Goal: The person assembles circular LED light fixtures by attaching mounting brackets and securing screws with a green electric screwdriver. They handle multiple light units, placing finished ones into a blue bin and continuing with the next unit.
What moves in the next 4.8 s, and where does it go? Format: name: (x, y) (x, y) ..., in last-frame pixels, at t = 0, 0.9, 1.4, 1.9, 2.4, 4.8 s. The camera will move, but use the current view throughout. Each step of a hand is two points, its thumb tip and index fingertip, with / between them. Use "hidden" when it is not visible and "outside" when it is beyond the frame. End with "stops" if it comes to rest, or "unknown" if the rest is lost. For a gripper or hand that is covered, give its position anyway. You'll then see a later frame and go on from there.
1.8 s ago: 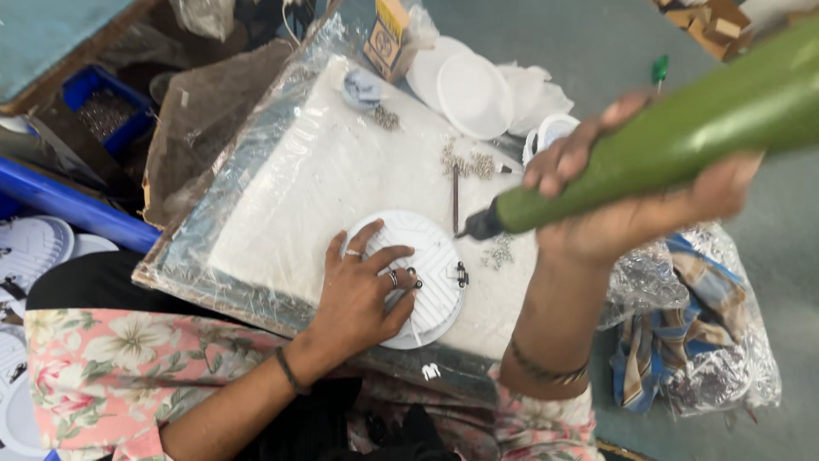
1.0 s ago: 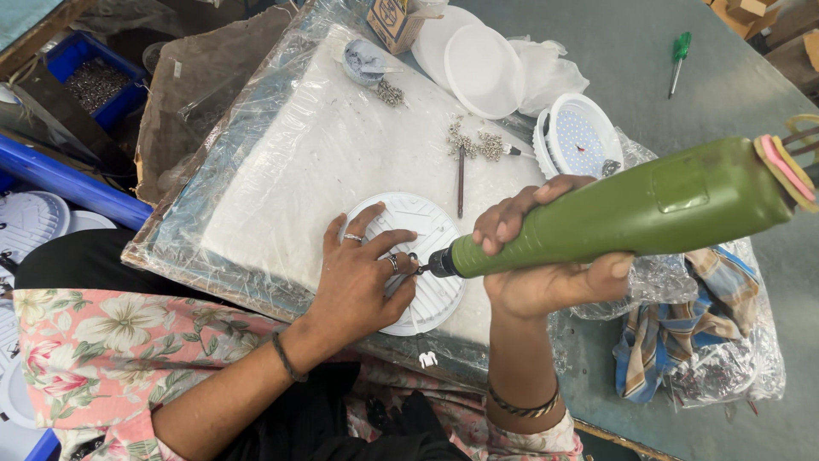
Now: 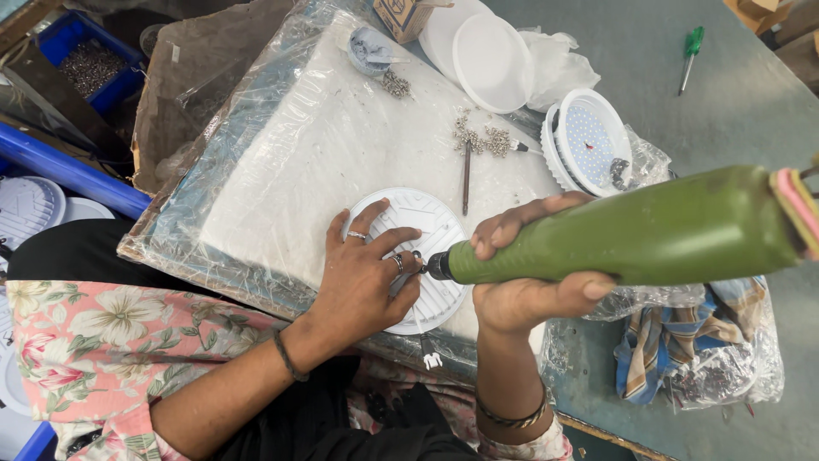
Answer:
green electric screwdriver: (627, 238) (639, 236) (624, 240) (613, 221) (624, 189) hidden
round white LED light fixture: (407, 261) (406, 271) (406, 261) (405, 258) (415, 278) outside
left hand: (412, 280)/(413, 271) (422, 311)/(407, 272) (418, 308)/(407, 266) (418, 308)/(406, 267) (416, 323)/(410, 267) outside
right hand: (615, 297)/(551, 207) (656, 302)/(570, 212) (656, 297)/(550, 223) (641, 281)/(519, 220) (672, 237)/(573, 189) unknown

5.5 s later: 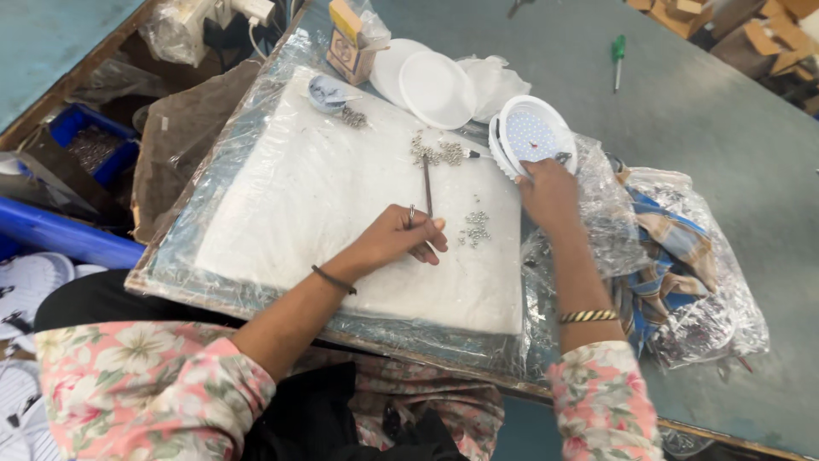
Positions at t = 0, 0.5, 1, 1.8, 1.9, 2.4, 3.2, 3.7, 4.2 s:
round white LED light fixture: outside (10, 400) stops
round white LED light fixture: (536, 137) (537, 136) (406, 277) (403, 274) (401, 275) (405, 268) (416, 257) (408, 258) (406, 262)
left hand: (436, 218)/(437, 243) (406, 193)/(424, 214) (333, 184)/(341, 179) (361, 266)/(351, 219) (363, 270)/(355, 223) (370, 268)/(357, 221) (385, 255)/(383, 211) (376, 256)/(376, 214) (378, 251)/(376, 212)
right hand: (518, 182)/(523, 167) (556, 154)/(566, 148) (437, 336)/(423, 325) (442, 281)/(448, 252) (439, 277)/(444, 248) (437, 277)/(431, 257) (447, 261)/(488, 217) (431, 285)/(452, 207) (416, 294)/(421, 214)

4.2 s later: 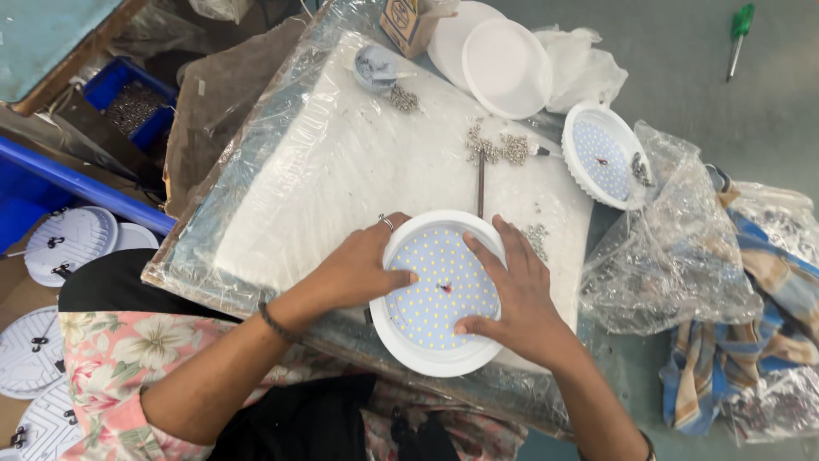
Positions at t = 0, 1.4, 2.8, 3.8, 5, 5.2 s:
left hand: (415, 281)/(416, 229) (423, 269)/(409, 247) (422, 267)/(397, 255) (430, 260)/(395, 252) (449, 396)/(422, 285) (446, 393)/(424, 284)
right hand: (453, 333)/(470, 238) (434, 343)/(468, 251) (439, 341)/(497, 243) (425, 341)/(502, 250) (466, 333)/(468, 298) (464, 335)/(468, 299)

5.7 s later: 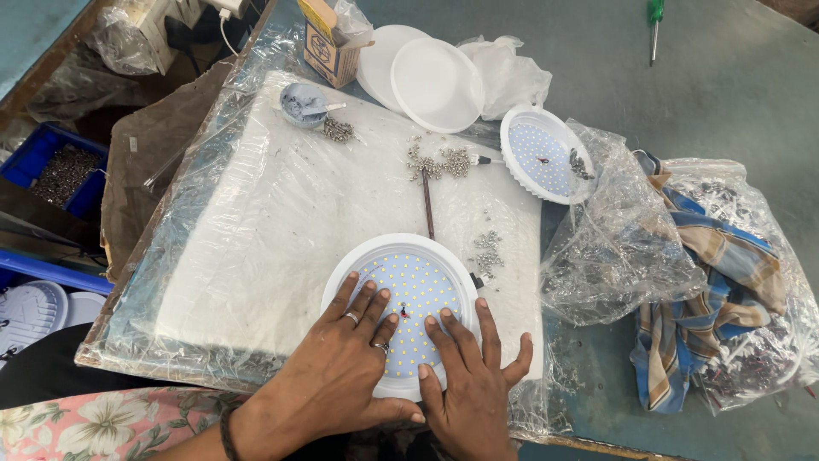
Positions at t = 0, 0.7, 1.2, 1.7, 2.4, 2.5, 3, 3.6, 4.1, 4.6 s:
left hand: (418, 422)/(385, 315) (409, 407)/(389, 307) (408, 401)/(386, 307) (401, 383)/(385, 308) (409, 370)/(392, 307) (408, 369)/(392, 308) (412, 370)/(389, 305) (433, 392)/(402, 322) (429, 460)/(403, 373) (432, 442)/(402, 355)
right hand: (424, 365)/(432, 323) (420, 371)/(431, 326) (415, 375)/(428, 329) (408, 380)/(424, 333) (394, 391)/(420, 337) (391, 392)/(420, 337) (382, 397)/(413, 342) (390, 409)/(419, 357) (441, 323)/(436, 285) (430, 321)/(429, 283)

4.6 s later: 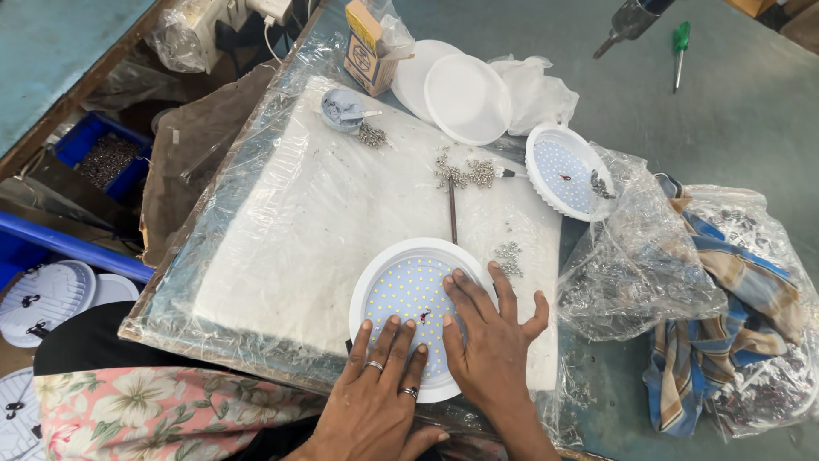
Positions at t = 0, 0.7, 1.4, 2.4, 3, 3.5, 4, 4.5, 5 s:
round white LED light fixture: (425, 319) (420, 316) (424, 316) (427, 312) (425, 315) (420, 318) (421, 317) (407, 309) (403, 309)
left hand: (442, 436)/(418, 349) (427, 422)/(411, 341) (415, 416)/(410, 339) (414, 407)/(405, 335) (404, 411)/(398, 335) (407, 426)/(397, 341) (409, 421)/(398, 343) (433, 201)/(435, 197) (436, 182)/(442, 181)
right hand: (448, 317)/(449, 281) (445, 315)/(450, 279) (447, 323)/(457, 287) (449, 335)/(462, 298) (448, 349)/(464, 308) (445, 352)/(461, 305) (445, 355)/(460, 307) (488, 344)/(502, 327) (475, 339)/(467, 330)

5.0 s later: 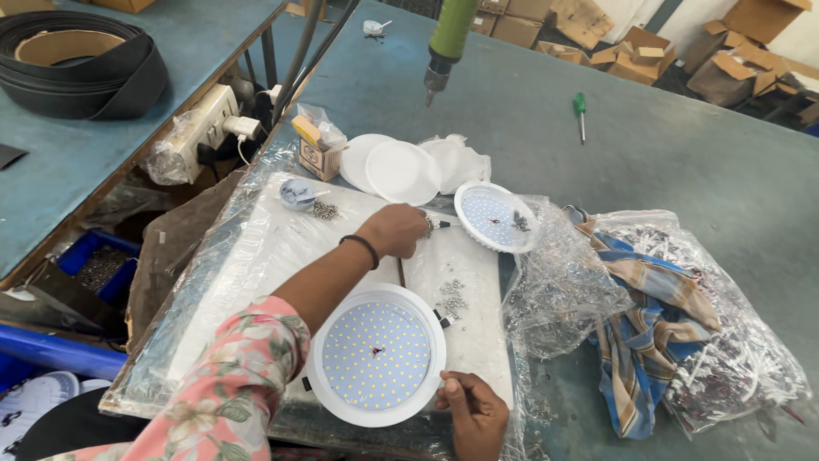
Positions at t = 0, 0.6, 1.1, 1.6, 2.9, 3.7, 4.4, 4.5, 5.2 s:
green electric screwdriver: (450, 32) hidden hidden (521, 236) (596, 202) (519, 220) (488, 223) (476, 212) (426, 198)
round white LED light fixture: (376, 353) (391, 354) (391, 354) (391, 354) (391, 354) (391, 354) (391, 354) (395, 347) (400, 348)
left hand: (405, 238)/(411, 237) (444, 229)/(441, 231) (395, 241)/(405, 240) (387, 347)/(403, 336) (422, 246)/(415, 240) (411, 324)/(397, 315) (410, 324)/(400, 314) (405, 325)/(404, 306) (411, 335)/(399, 293)
right hand: (451, 379)/(445, 373) (560, 258)/(570, 275) (500, 204)/(513, 215) (587, 149)/(538, 142) (652, 226)/(549, 217) (678, 258)/(514, 232) (581, 269)/(469, 226) (542, 262)/(456, 223) (469, 215)/(419, 206)

